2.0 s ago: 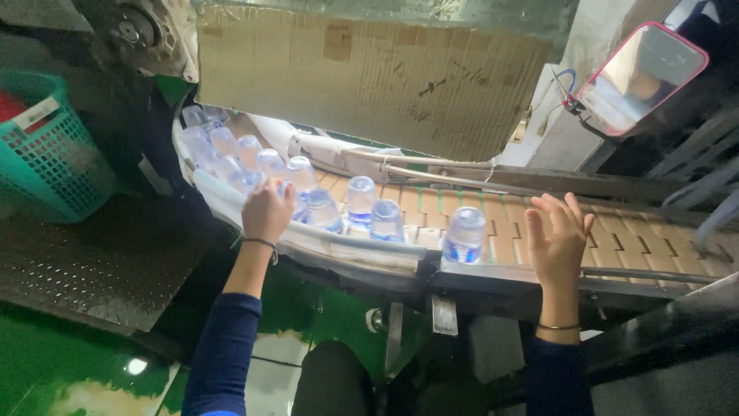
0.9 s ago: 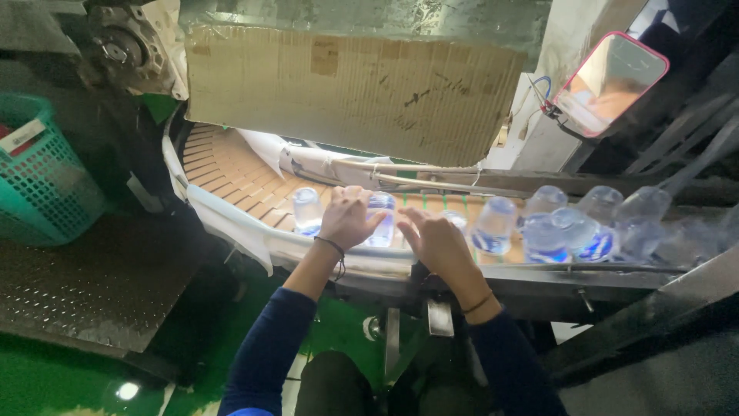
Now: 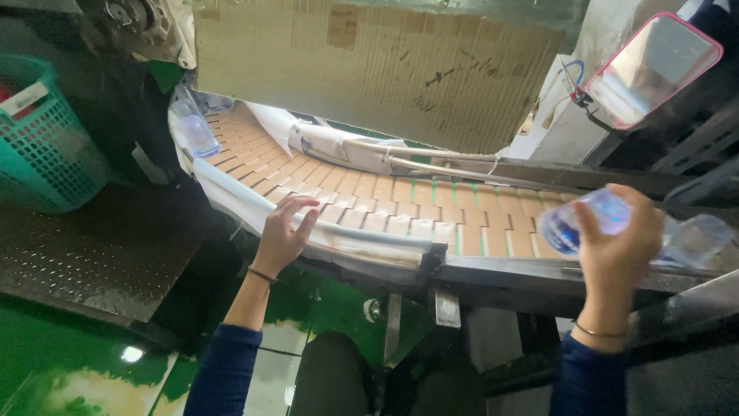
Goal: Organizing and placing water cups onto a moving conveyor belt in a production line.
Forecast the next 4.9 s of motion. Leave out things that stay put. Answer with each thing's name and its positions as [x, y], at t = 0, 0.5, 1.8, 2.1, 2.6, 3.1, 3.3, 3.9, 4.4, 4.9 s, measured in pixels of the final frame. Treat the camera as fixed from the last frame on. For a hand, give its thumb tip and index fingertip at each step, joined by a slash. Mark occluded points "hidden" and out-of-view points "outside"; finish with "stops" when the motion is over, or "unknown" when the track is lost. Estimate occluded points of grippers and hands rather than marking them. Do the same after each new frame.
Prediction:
clear water cup with blue lid: [583, 221] [604, 208] hidden hidden hidden hidden hidden hidden hidden hidden
clear water cup with blue lid: hidden hidden [331, 201] [427, 219] [630, 204] [526, 205] [561, 195] hidden hidden hidden
left hand: [316, 211]/[319, 205] [276, 173]/[260, 163] [279, 150]/[270, 140] [286, 148]/[271, 140] [285, 152]/[276, 150] [293, 155]/[287, 156] [294, 155]/[284, 153] [343, 188]/[341, 180] [365, 183]/[361, 180] [291, 151]/[283, 147]
right hand: [571, 206]/[611, 192] [532, 210]/[547, 194] [553, 200]/[560, 197] [445, 220]/[434, 211] [604, 200]/[653, 186] [523, 214]/[540, 182] [526, 211]/[548, 185] [530, 205]/[544, 188] [556, 195]/[561, 186] [563, 201]/[561, 193]

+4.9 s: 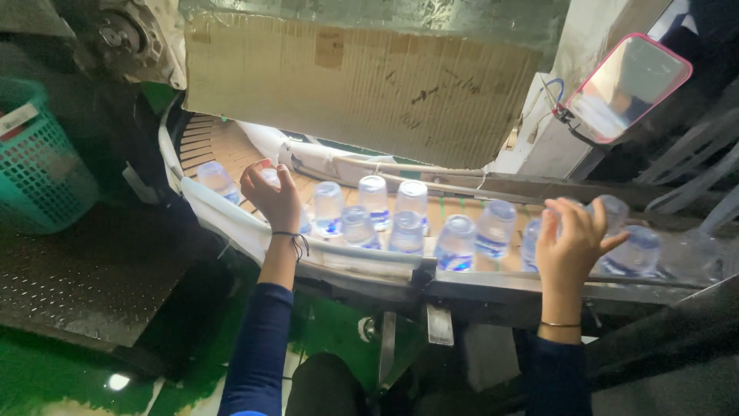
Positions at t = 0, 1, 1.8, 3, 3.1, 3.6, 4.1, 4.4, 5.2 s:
left hand: [279, 168]/[271, 165] [286, 171]/[279, 171] [284, 172]/[276, 171] [283, 172]/[274, 172] [282, 172]/[273, 171] [281, 173]/[277, 173] [282, 173]/[274, 173] [282, 171]/[275, 171] [250, 195]/[243, 182]
right hand: [550, 214]/[547, 207] [511, 218]/[526, 201] [500, 229]/[518, 208] [511, 223]/[532, 201] [510, 223]/[531, 202] [520, 215]/[532, 208] [531, 213]/[542, 207] [511, 217]/[528, 205] [516, 215]/[526, 208]

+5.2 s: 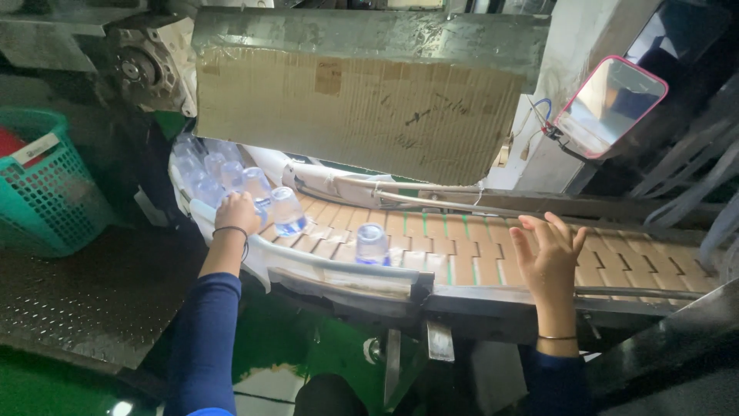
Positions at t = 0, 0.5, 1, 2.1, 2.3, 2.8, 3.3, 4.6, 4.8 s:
left hand: [256, 215]/[249, 203] [402, 236]/[387, 217] [410, 277]/[413, 257] [260, 181]/[254, 182] [271, 187]/[259, 187] [268, 189]/[258, 188] [228, 187]/[229, 184] [332, 190]/[299, 162] [344, 210]/[321, 184]
right hand: [511, 229]/[521, 222] [519, 225]/[528, 222] [530, 229]/[529, 229] [518, 230]/[523, 223] [507, 232]/[515, 223] [505, 235]/[513, 228] [511, 229]/[516, 224] [502, 234]/[513, 222] [499, 235]/[518, 223]

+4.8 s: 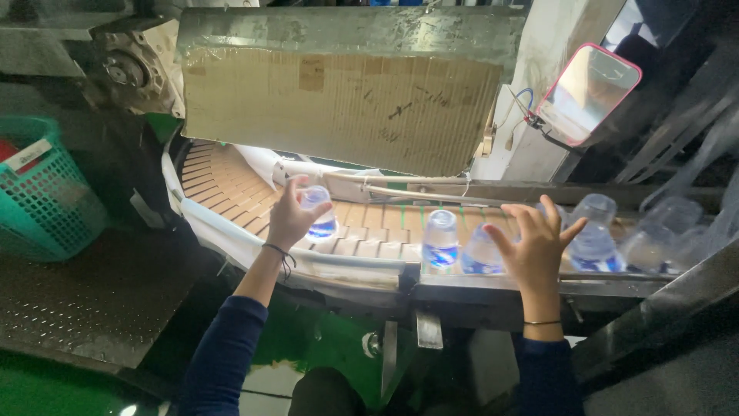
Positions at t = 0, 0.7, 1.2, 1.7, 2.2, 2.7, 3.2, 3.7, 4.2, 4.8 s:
clear water cup with blue lid: [318, 213] [505, 233] hidden hidden hidden hidden hidden hidden hidden hidden
clear water cup with blue lid: hidden hidden hidden hidden [399, 229] [293, 174] [318, 228] [318, 228] hidden hidden
clear water cup with blue lid: hidden hidden hidden hidden hidden [369, 232] [534, 223] [528, 223] [640, 240] hidden
left hand: [334, 205]/[310, 180] [228, 199]/[215, 194] [313, 215]/[297, 207] [254, 206]/[249, 195] [407, 246]/[405, 206] [309, 176]/[269, 151] [318, 217]/[304, 190] [306, 218]/[299, 208] [276, 208]/[260, 192] [263, 170]/[255, 161]
right hand: [487, 225]/[505, 213] [505, 220]/[511, 220] [509, 217]/[512, 219] [514, 213]/[513, 217] [519, 215]/[522, 215] [490, 207]/[499, 200] [539, 251]/[543, 201] [504, 224]/[546, 193] [497, 215]/[513, 203] [478, 230]/[496, 209]

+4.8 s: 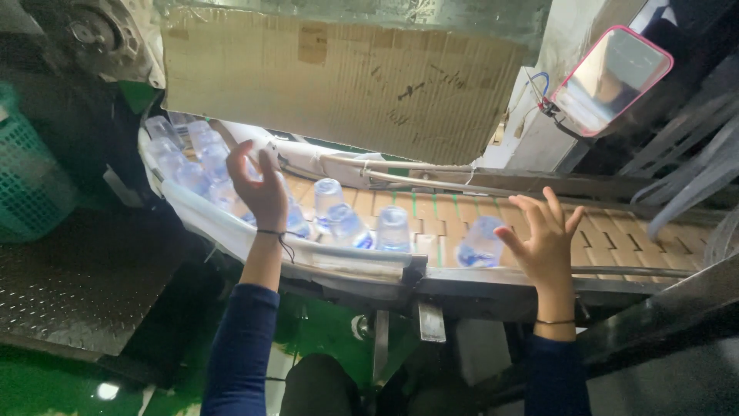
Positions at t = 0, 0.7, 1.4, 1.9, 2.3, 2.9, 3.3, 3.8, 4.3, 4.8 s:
left hand: [260, 153]/[251, 142] [239, 171]/[227, 170] [244, 168]/[233, 170] [253, 164]/[243, 165] [251, 166]/[241, 167] [241, 170]/[231, 171] [247, 175]/[236, 174] [248, 174]/[237, 175] [251, 172]/[244, 174] [253, 171]/[246, 173]
right hand: [493, 224]/[510, 202] [513, 207]/[521, 204] [407, 236]/[411, 207] [490, 206]/[503, 200] [487, 207]/[499, 199] [495, 210]/[503, 198] [497, 212]/[514, 205] [505, 210]/[513, 209] [501, 212]/[504, 209] [490, 216]/[505, 208]

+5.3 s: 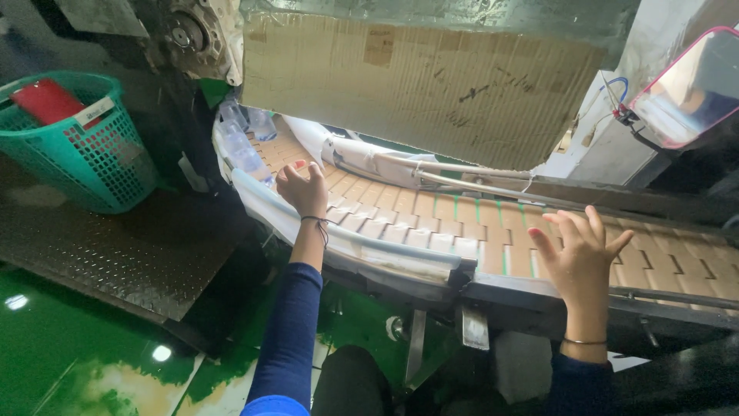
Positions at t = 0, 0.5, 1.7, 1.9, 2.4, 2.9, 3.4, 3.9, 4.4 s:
left hand: [310, 164]/[304, 166] [301, 166]/[296, 166] [309, 165]/[302, 167] [310, 165]/[302, 167] [310, 165]/[304, 167] [323, 163]/[321, 162] outside outside [389, 216]/[406, 219]
right hand: [530, 233]/[548, 222] [533, 233]/[546, 222] [562, 227]/[566, 223] [558, 228]/[560, 221] [554, 225]/[559, 222] [551, 226]/[558, 222] [554, 226]/[557, 224] [554, 226]/[557, 223] [566, 220]/[564, 223]

